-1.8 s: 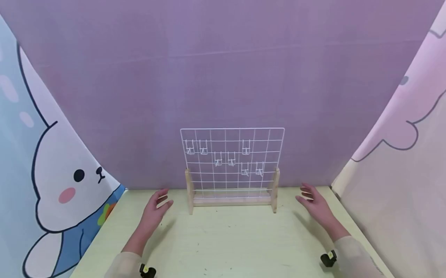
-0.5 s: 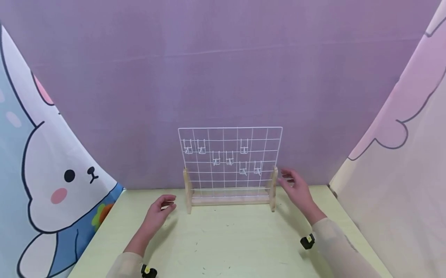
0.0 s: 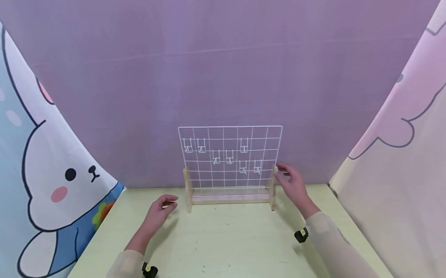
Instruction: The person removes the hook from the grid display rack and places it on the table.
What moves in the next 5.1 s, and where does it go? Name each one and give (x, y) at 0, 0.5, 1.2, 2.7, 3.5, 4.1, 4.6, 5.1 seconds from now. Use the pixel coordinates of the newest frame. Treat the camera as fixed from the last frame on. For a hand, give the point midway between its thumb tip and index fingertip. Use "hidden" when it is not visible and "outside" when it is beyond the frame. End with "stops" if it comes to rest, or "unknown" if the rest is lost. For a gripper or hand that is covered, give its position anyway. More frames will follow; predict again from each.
left hand: (175, 201) (177, 202) (181, 197) (183, 157) (186, 150) (185, 148) (183, 143) (181, 139)

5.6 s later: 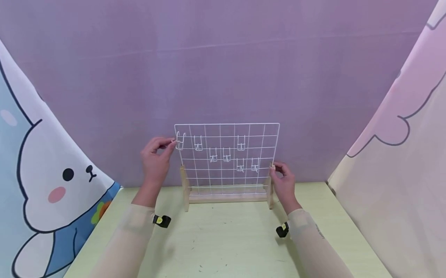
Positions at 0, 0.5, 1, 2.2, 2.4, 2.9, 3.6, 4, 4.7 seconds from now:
white wire hook: (180, 141) (179, 150) (181, 159) (189, 174) (191, 177) (194, 182) (198, 189) (198, 192) (200, 199)
left hand: (173, 141) (171, 149) (173, 158) (183, 172) (185, 175) (189, 180) (192, 186) (193, 190) (195, 195)

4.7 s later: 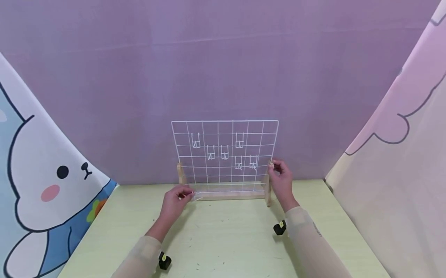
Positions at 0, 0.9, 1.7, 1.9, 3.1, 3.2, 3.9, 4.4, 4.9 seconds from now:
white wire hook: (197, 197) (198, 201) (198, 204) stops
left hand: (192, 194) (193, 198) (194, 200) (193, 201) (192, 194) (192, 191) (191, 168) (191, 155) (193, 149)

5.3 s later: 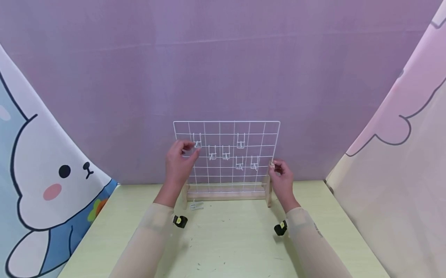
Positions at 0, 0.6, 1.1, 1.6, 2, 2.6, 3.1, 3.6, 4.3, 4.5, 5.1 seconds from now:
white wire hook: (197, 141) (197, 141) (197, 141) (196, 140) (198, 138) (197, 137) (194, 143) (191, 151) (193, 160) (194, 163) (199, 173)
left hand: (196, 147) (196, 147) (196, 146) (194, 144) (193, 142) (192, 142) (189, 147) (186, 154) (188, 164) (188, 167) (195, 175)

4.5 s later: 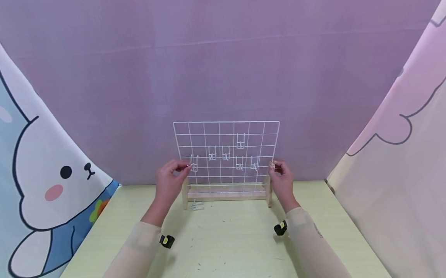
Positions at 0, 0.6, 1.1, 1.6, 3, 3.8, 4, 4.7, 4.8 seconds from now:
white wire hook: (194, 164) (200, 174) (205, 180) (208, 186) (211, 197) (212, 202) stops
left hand: (189, 167) (195, 175) (200, 182) (203, 188) (207, 197) (207, 200) stops

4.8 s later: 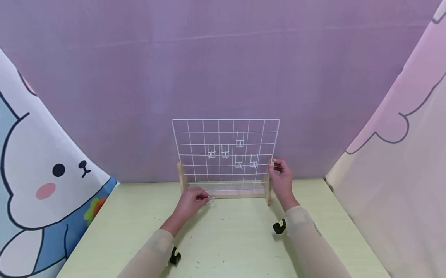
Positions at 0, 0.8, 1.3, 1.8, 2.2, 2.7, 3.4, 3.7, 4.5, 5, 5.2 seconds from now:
left hand: (208, 200) (209, 199) (209, 199) (208, 199) (208, 199) (207, 192) (206, 178) (205, 169) (209, 160) stops

